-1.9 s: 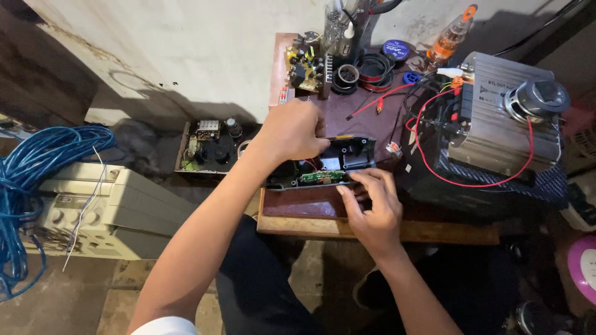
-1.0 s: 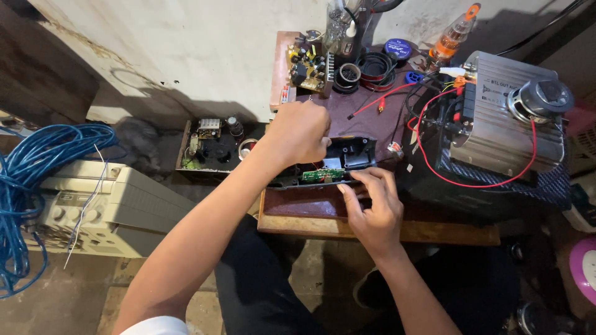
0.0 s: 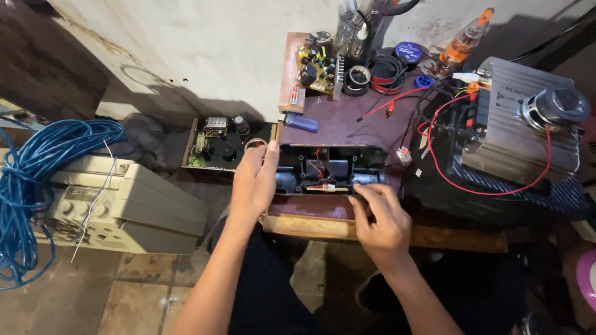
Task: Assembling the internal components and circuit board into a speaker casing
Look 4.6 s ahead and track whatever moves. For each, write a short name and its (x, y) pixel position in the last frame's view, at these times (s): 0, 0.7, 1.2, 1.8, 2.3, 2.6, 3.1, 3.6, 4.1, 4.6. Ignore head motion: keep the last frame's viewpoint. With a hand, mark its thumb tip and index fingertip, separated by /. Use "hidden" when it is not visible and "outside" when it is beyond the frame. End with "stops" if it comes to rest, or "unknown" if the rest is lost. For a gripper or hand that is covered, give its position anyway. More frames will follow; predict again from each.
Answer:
black plastic speaker casing: (328, 169) (318, 172) (314, 170) (310, 168) (310, 168) (310, 168) (311, 169) (314, 172) stops
small green circuit board with LEDs: (328, 188) (315, 196) (314, 196) (312, 195) (312, 194) (313, 195) (313, 194) (313, 195) hidden hidden
left hand: (274, 144)/(277, 158) (257, 160)/(272, 153) (259, 167)/(271, 158) (258, 167)/(272, 158) (258, 167)/(272, 158) (258, 168)/(273, 158) (260, 170)/(273, 160) (268, 190)/(274, 173) (268, 195)/(274, 181) (267, 195)/(273, 180)
right hand: (351, 194)/(352, 187) (365, 186)/(365, 177) (355, 169)/(351, 163) (355, 166)/(354, 167) (355, 166)/(359, 160) (355, 167)/(353, 164) (354, 168)/(360, 164) (358, 174)/(364, 169) (363, 181)/(368, 180) (363, 181)/(366, 179)

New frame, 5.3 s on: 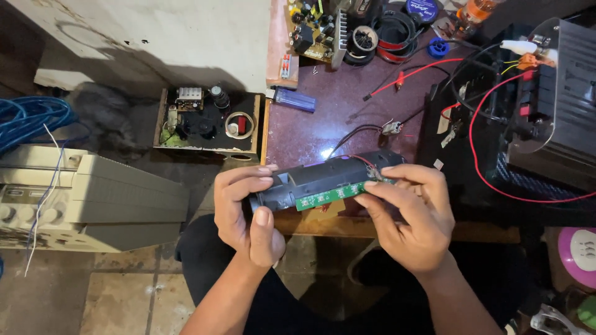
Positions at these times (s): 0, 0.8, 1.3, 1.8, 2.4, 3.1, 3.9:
left hand: (262, 207)/(270, 185) (259, 205)/(267, 181) (259, 206)/(267, 182) (255, 202)/(266, 179) (255, 202)/(266, 179) (254, 202)/(265, 179) (247, 172)/(261, 158)
right hand: (363, 196)/(372, 185) (357, 190)/(360, 185) (360, 182)/(359, 183) (344, 189)/(344, 185) (356, 180)/(342, 189) (351, 179)/(341, 186) (370, 192)/(383, 176)

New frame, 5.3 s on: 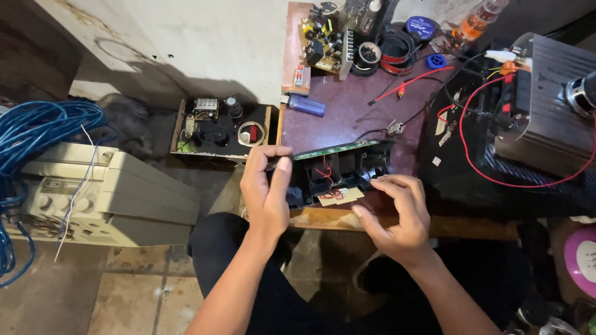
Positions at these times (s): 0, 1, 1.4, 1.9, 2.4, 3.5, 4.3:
black plastic speaker casing: (331, 173) (336, 179) (352, 184) (373, 186) (379, 192) (378, 190) (371, 180)
small green circuit board with LEDs: (340, 195) (355, 195) (373, 199) (397, 196) (405, 198) (403, 191) (395, 183)
left hand: (285, 158)/(292, 153) (323, 184)/(298, 181) (350, 206)/(321, 203) (385, 246)/(357, 214) (365, 161)/(367, 152) (376, 161)/(361, 156) (365, 180)/(367, 167)
right hand: (356, 203)/(374, 184) (385, 210)/(402, 175) (382, 211)/(357, 188) (374, 215)/(370, 190) (383, 229)/(381, 192) (368, 231)/(386, 180) (365, 215)/(382, 172)

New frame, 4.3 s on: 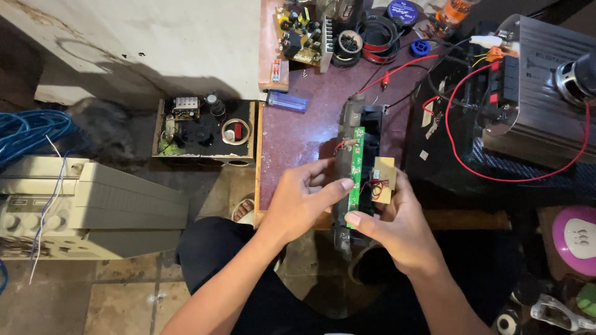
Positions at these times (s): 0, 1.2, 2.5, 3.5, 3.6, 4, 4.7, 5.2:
black plastic speaker casing: (357, 179) (348, 184) (343, 168) (334, 143) (334, 143) (333, 141) (330, 143) (328, 143)
small green circuit board with LEDs: (383, 180) (378, 190) (356, 177) (343, 151) stops
left hand: (350, 181)/(352, 166) (329, 176)/(320, 192) (309, 165)/(315, 148) (313, 132)/(317, 123) stops
right hand: (352, 216)/(369, 168) (358, 238)/(368, 180) (331, 225)/(366, 172) (361, 161)/(367, 151) (359, 162)/(367, 150) (351, 162)/(359, 159) (348, 159)/(365, 135) (348, 161)/(359, 140)

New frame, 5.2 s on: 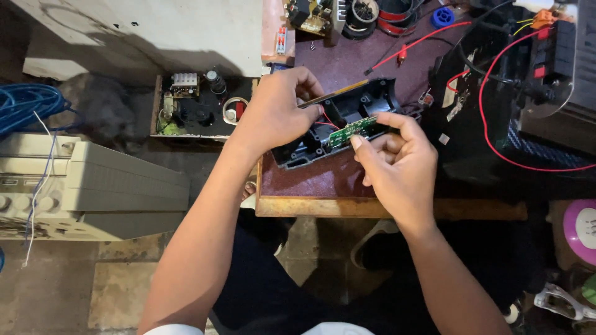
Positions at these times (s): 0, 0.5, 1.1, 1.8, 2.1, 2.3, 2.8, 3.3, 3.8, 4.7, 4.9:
right hand: (356, 144)/(370, 120) (357, 143)/(370, 120) (359, 144)/(371, 121) (363, 140)/(373, 120) (364, 157)/(397, 127) (364, 155)/(394, 131) (362, 151)/(391, 131) stops

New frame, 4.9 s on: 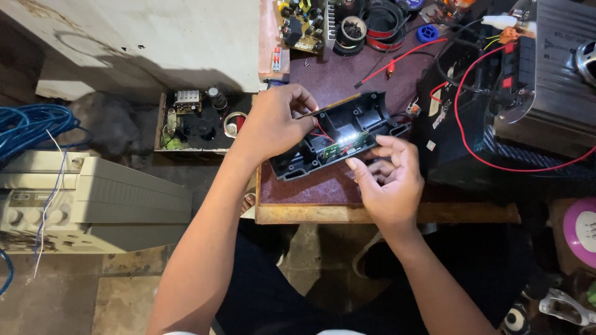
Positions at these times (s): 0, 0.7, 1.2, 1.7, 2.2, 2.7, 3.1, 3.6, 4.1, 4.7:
left hand: (312, 120)/(315, 111) (311, 119)/(315, 91) (312, 102)/(320, 85) (309, 104)/(315, 95) (330, 159)/(316, 140) (334, 156)/(314, 145) (335, 154)/(313, 144) (335, 154)/(313, 144) (334, 153)/(312, 145) (325, 172)/(312, 131)
right hand: (355, 158)/(381, 138) (354, 156)/(376, 133) (350, 154)/(370, 139) (345, 157)/(367, 149) stops

